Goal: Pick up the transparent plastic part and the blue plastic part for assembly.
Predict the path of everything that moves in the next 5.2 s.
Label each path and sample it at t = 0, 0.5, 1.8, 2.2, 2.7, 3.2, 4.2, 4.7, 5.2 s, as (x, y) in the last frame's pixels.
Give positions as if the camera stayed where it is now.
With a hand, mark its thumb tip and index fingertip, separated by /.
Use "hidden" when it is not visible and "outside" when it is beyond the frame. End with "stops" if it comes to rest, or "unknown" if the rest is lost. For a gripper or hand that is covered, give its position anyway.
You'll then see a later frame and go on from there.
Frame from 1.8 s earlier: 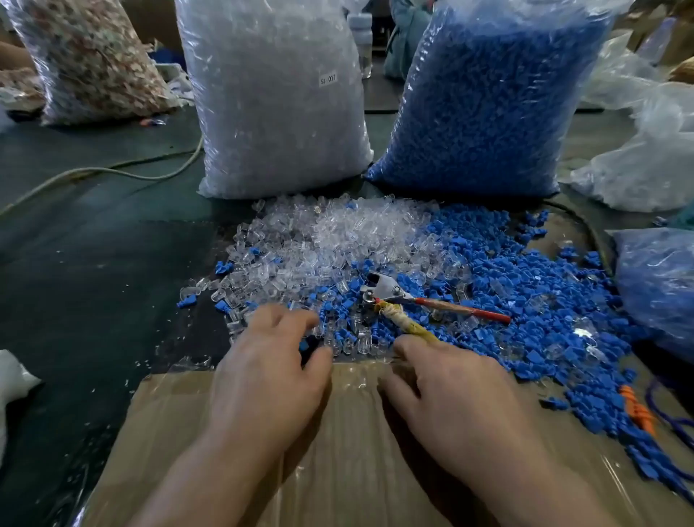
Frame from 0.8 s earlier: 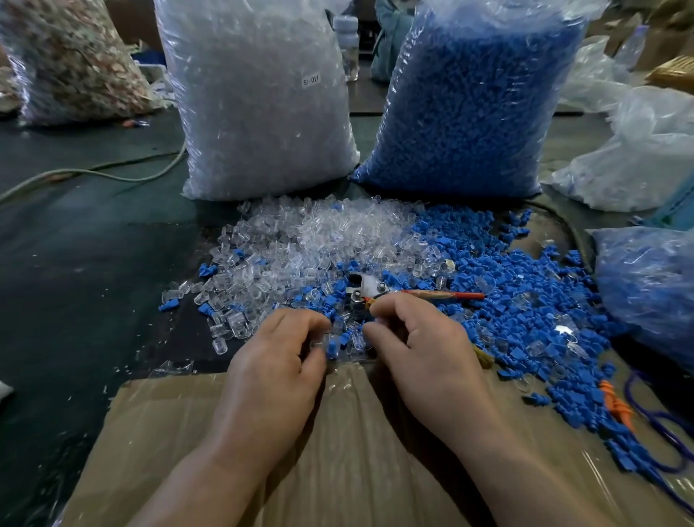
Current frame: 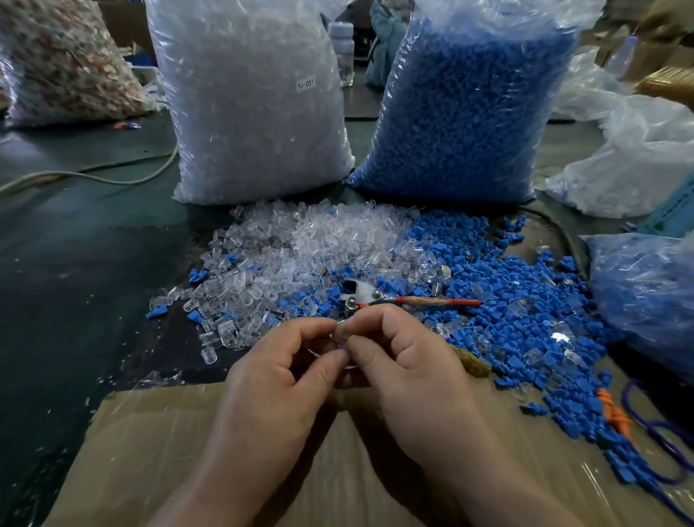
clear and blue plastic connector: (339, 337) (295, 320) hidden hidden hidden hidden hidden hidden hidden
left hand: (343, 355)/(346, 319) (288, 328)/(292, 314) (316, 345)/(324, 334) (318, 344)/(322, 330) (316, 343)/(320, 330) (319, 338)/(321, 328) (348, 387)/(360, 375) (312, 367)/(321, 356) (336, 355)/(336, 344)
right hand: (344, 339)/(338, 338) (326, 361)/(335, 343) (420, 323)/(447, 341) (455, 319)/(512, 302) (478, 301)/(486, 291) (373, 347)/(385, 345) (373, 373)/(382, 356) (368, 404)/(407, 364) (392, 355)/(396, 364)

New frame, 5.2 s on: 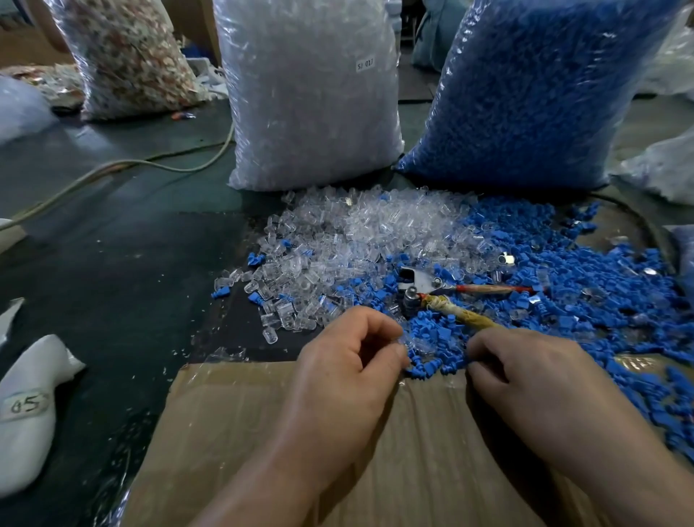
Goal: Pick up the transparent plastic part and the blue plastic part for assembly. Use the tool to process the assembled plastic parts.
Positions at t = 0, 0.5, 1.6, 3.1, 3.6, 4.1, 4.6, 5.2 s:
pliers with red and yellow handles: (442, 299) (442, 299) (442, 299) (445, 309) (439, 328) (441, 332) (467, 302) (477, 304)
clear and blue plastic connector: hidden (404, 329) (397, 335) (374, 308) (381, 310) (383, 315) (386, 333) (403, 347)
left hand: (402, 345)/(404, 333) (399, 333)/(408, 325) (397, 342)/(396, 336) (374, 313)/(370, 313) (381, 324)/(378, 316) (388, 321)/(385, 315) (385, 335)/(387, 324) (404, 329)/(397, 349)
right hand: (459, 348)/(463, 358) (429, 344)/(415, 337) (434, 334)/(418, 296) (462, 345)/(430, 287) (445, 363)/(429, 303) (440, 358)/(427, 314) (455, 319)/(461, 279) (409, 345)/(420, 358)

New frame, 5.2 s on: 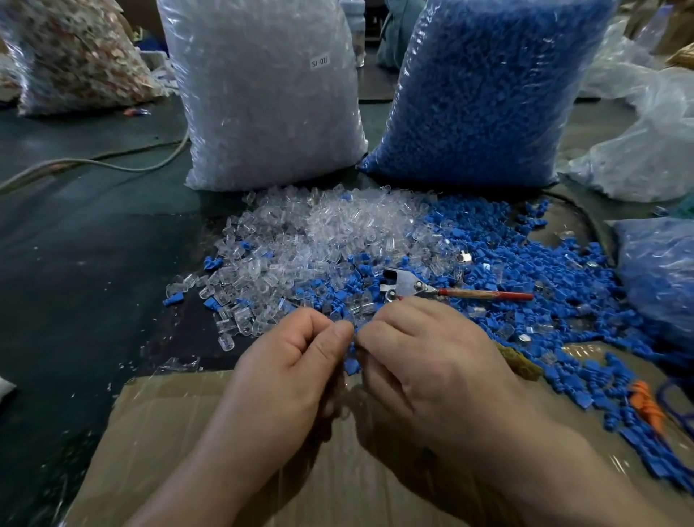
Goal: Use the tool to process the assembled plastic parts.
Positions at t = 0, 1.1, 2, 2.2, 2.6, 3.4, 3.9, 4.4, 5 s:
clear and blue plastic connector: (352, 346) (373, 470) stops
clear and blue plastic connector: hidden hidden hidden hidden (327, 327) (354, 328) (359, 332) (358, 336) (339, 331)
left hand: (348, 328)/(347, 348) (390, 496)/(385, 439) (362, 358)/(357, 340) (354, 352)/(353, 338) (330, 329)/(330, 321) (349, 336)/(360, 323) (362, 345)/(368, 326) (359, 342)/(363, 335) (332, 341)/(334, 333)
right hand: (357, 343)/(371, 355) (345, 382)/(402, 347) (361, 345)/(354, 338) (368, 347)/(363, 342) (394, 305)/(395, 304) (362, 330)/(359, 331) (361, 329)/(366, 333) (357, 352)/(337, 311) (424, 318)/(437, 260)

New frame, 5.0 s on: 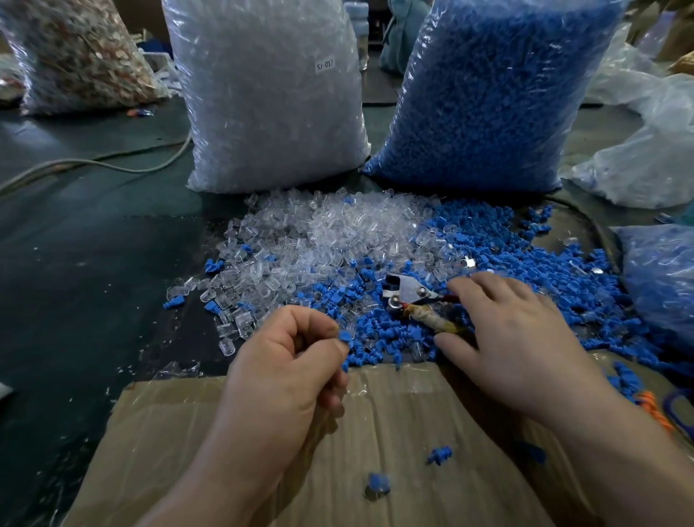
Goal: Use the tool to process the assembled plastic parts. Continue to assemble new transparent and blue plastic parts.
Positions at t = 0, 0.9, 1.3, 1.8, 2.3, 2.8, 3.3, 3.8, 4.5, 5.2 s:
pliers with red and yellow handles: (425, 309) (404, 338) (399, 344) (420, 315) stops
clear and blue plastic connector: (344, 338) (338, 323) (340, 328) (328, 328) (341, 340) (356, 355) (361, 423) (350, 432) stops
left hand: (337, 348)/(339, 341) (336, 337)/(335, 327) (336, 341)/(338, 333) (324, 339)/(328, 333) (353, 347)/(354, 336) (354, 328)/(344, 373) (362, 416)/(368, 394) (364, 370)/(333, 304) (345, 358)/(348, 330) (361, 364)/(365, 337)
right hand: (429, 326)/(443, 266) (411, 368)/(398, 323) (400, 374)/(391, 332) (409, 351)/(414, 301) (369, 348)/(379, 338) (364, 352)/(375, 360) (381, 365)/(420, 387) (336, 360)/(371, 347) (367, 336)/(374, 332) (356, 367)/(362, 363)

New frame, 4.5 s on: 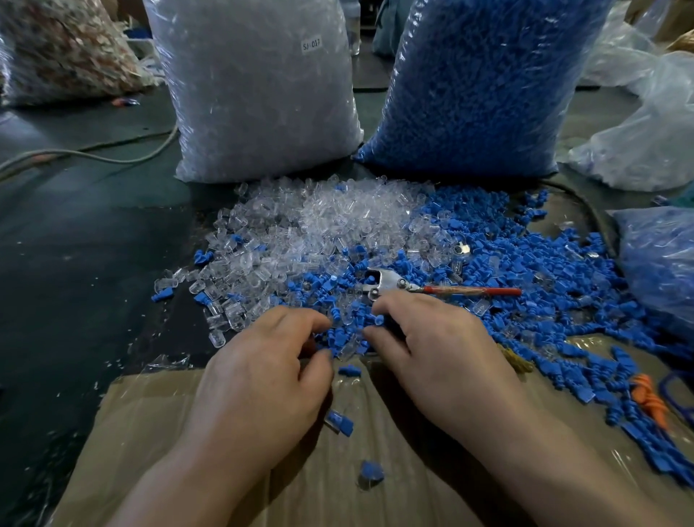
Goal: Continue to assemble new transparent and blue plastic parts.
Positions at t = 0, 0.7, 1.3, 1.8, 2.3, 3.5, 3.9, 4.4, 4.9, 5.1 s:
pliers with red and yellow handles: (410, 288) (410, 288) (410, 288) (410, 288) (410, 288) (410, 288) (410, 288) (407, 295) (408, 295) (395, 277)
clear and blue plastic connector: hidden hidden hidden (339, 327) (352, 325) (353, 329) (353, 333) (338, 315) (332, 313) (324, 305)
left hand: (336, 347)/(339, 319) (353, 353)/(357, 326) (352, 344)/(351, 330) (340, 329)/(349, 311) (342, 332)/(355, 311) (352, 349)/(352, 328) (363, 349)/(366, 324) (335, 324)/(334, 313) (334, 327)/(333, 318) (321, 315)/(324, 306)
right hand: (358, 325)/(366, 320) (347, 356)/(353, 352) (351, 339)/(345, 332) (365, 310)/(382, 323) (360, 324)/(360, 326) (367, 329)/(358, 327) (361, 332)/(355, 332) (397, 329)/(413, 268) (422, 316)/(422, 271) (409, 316)/(405, 261)

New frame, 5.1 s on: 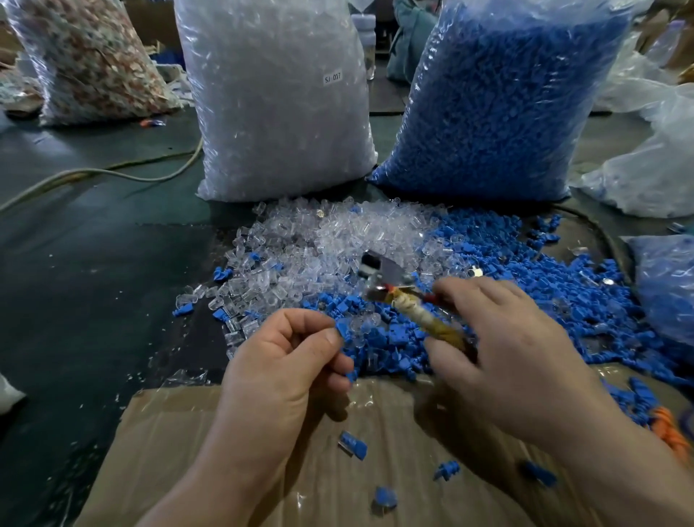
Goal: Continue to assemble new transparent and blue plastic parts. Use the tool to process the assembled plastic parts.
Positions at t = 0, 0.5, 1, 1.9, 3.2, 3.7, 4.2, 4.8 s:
pliers with red and yellow handles: (412, 303) (389, 336) (385, 337) (423, 328) stops
clear and blue plastic connector: (342, 328) (328, 318) (324, 317) (377, 357) (368, 440) (371, 455) stops
left hand: (339, 338)/(342, 329) (324, 330)/(329, 323) (324, 330)/(324, 320) (372, 365)/(379, 351) (378, 439)/(368, 419) (367, 409)/(352, 389) (366, 373)/(362, 347) (369, 357)/(382, 328)
right hand: (425, 342)/(421, 286) (413, 379)/(394, 314) (402, 376)/(386, 326) (386, 348)/(392, 362) (364, 441)/(375, 425) (380, 407)/(396, 396) (368, 358)/(374, 354) (364, 355)/(357, 337)

